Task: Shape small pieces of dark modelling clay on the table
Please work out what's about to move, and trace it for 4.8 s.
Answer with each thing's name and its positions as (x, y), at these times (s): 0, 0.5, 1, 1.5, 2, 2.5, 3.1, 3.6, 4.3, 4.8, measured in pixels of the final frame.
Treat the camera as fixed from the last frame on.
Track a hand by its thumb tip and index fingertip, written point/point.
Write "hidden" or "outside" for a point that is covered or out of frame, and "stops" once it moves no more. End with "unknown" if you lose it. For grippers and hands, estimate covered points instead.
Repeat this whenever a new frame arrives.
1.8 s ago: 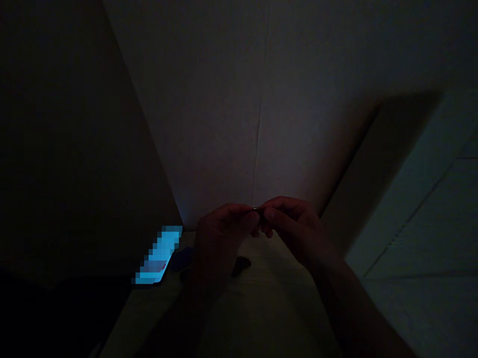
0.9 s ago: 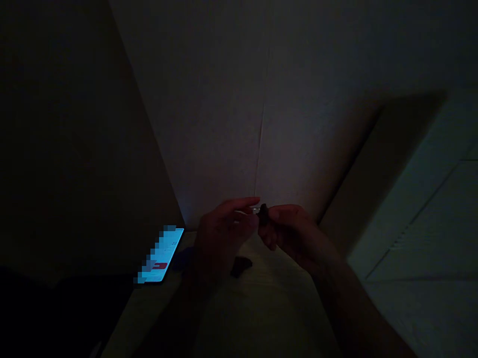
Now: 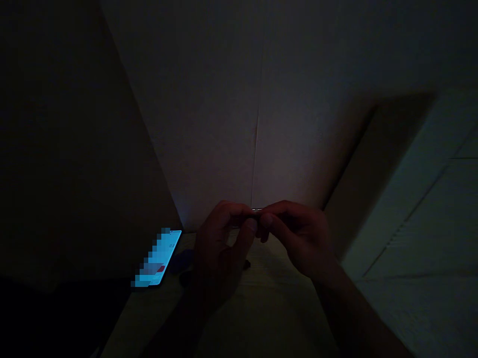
small piece of dark modelling clay: (258, 220) (256, 215) (256, 217) (255, 256) (255, 279) (253, 286) stops
left hand: (254, 218)/(255, 218) (251, 210)/(251, 213) (253, 213)/(255, 215) (256, 251)/(254, 254) (255, 283)/(246, 272) (256, 291)/(251, 280) (250, 286)/(246, 281) (249, 279)/(251, 284) (251, 281)/(249, 286) (252, 287)/(253, 286)
right hand: (260, 216)/(257, 221) (256, 228)/(252, 212) (257, 226)/(252, 222) (258, 259)/(260, 250) (256, 284)/(255, 266) (256, 283)/(256, 276) (250, 291)/(248, 280) (254, 283)/(251, 280) (251, 283)/(251, 288) (252, 283)/(254, 288)

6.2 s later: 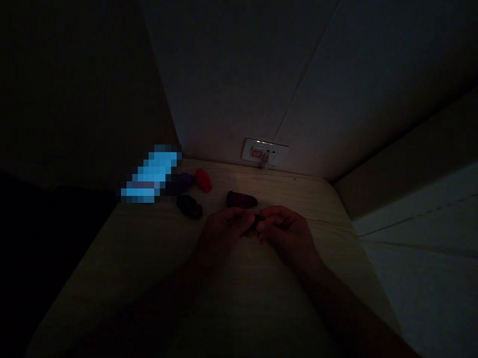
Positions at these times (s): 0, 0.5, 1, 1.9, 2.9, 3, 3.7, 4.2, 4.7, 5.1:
left hand: (255, 214)/(255, 218) (256, 216)/(256, 215) (257, 219)/(256, 218) (258, 224)/(253, 216) (252, 216)/(250, 208) (254, 217)/(254, 213) (255, 216)/(252, 224) (255, 225)/(256, 216) (248, 222)/(254, 222) (253, 225)/(256, 221)
right hand: (255, 225)/(260, 220) (254, 229)/(257, 214) (255, 226)/(256, 225) (260, 221)/(261, 215) (259, 223)/(260, 213) (257, 225)/(259, 219) (247, 237)/(253, 244) (260, 224)/(256, 222) (262, 228)/(260, 219) (263, 222)/(265, 215)

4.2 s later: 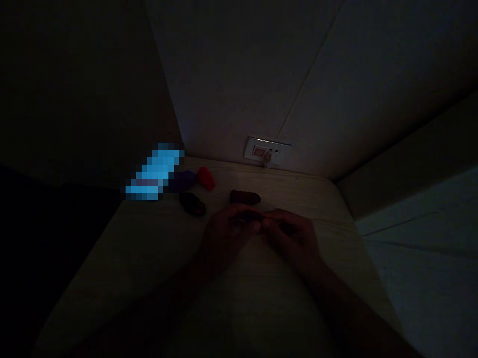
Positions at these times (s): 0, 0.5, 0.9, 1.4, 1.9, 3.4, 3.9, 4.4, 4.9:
small piece of dark modelling clay: (255, 217) (258, 220) (260, 217) (258, 219) (259, 217) (264, 233) (260, 218) (261, 225) (260, 222)
left hand: (258, 223)/(259, 215) (250, 220)/(256, 220) (255, 223)/(258, 219) (259, 225)/(251, 216) (260, 226)/(258, 219) (260, 229)/(255, 219) (259, 221)/(258, 221) (254, 225)/(258, 224) (257, 220)/(258, 220)
right hand: (262, 222)/(258, 220) (264, 227)/(263, 217) (265, 220)/(268, 213) (257, 229)/(255, 215) (261, 220)/(264, 217) (265, 240)/(267, 237) (261, 227)/(263, 222) stops

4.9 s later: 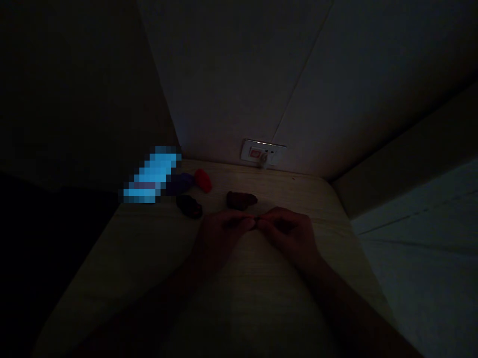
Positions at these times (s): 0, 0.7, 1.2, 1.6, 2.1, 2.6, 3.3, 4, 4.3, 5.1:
left hand: (253, 221)/(254, 220) (252, 219)/(253, 226) (252, 223)/(253, 218) (255, 225)/(252, 221) (253, 217)/(249, 225) (258, 227)/(256, 225) (252, 218)/(253, 231) (252, 215)/(256, 219) (257, 223)/(260, 219) (252, 222)/(248, 241)
right hand: (258, 223)/(258, 222) (256, 230)/(256, 220) (259, 229)/(253, 223) (256, 230)/(255, 225) (255, 231)/(256, 224) (257, 226)/(261, 226) (251, 236)/(250, 220) (256, 233)/(254, 222) stops

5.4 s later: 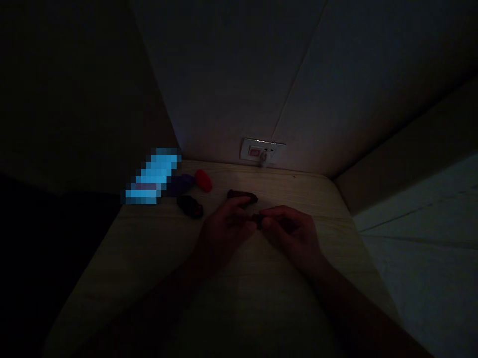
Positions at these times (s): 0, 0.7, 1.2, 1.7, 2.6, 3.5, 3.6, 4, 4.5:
left hand: (256, 223)/(253, 207) (256, 216)/(255, 217) (254, 218)/(256, 216) (260, 221)/(259, 217) (260, 226)/(258, 208) (258, 222)/(257, 215) (261, 226)/(258, 212) (254, 219)/(257, 218) (259, 224)/(258, 219)
right hand: (261, 221)/(259, 217) (261, 226)/(255, 216) (260, 224)/(257, 224) (256, 228)/(252, 214) (263, 224)/(255, 230) (261, 224)/(259, 221) (260, 223)/(260, 222) (259, 223)/(259, 231) (253, 229)/(258, 225)

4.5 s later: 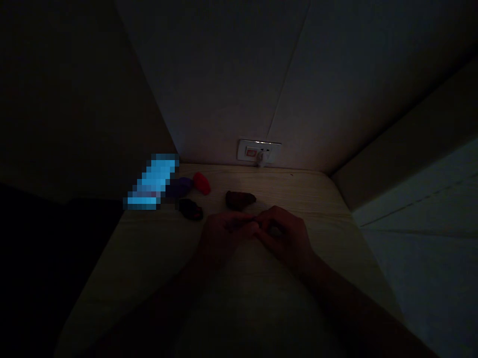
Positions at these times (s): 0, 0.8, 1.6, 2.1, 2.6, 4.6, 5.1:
left hand: (257, 224)/(257, 219) (255, 218)/(253, 212) (254, 215)/(252, 215) (252, 219)/(253, 208) (247, 219)/(248, 218) (223, 175)/(273, 173) (266, 95)/(320, 107)
right hand: (252, 229)/(256, 224) (258, 224)/(256, 214) (259, 215)/(258, 217) (255, 224)/(252, 225) (251, 227)/(253, 226) (223, 234)/(229, 167) (299, 135)/(283, 44)

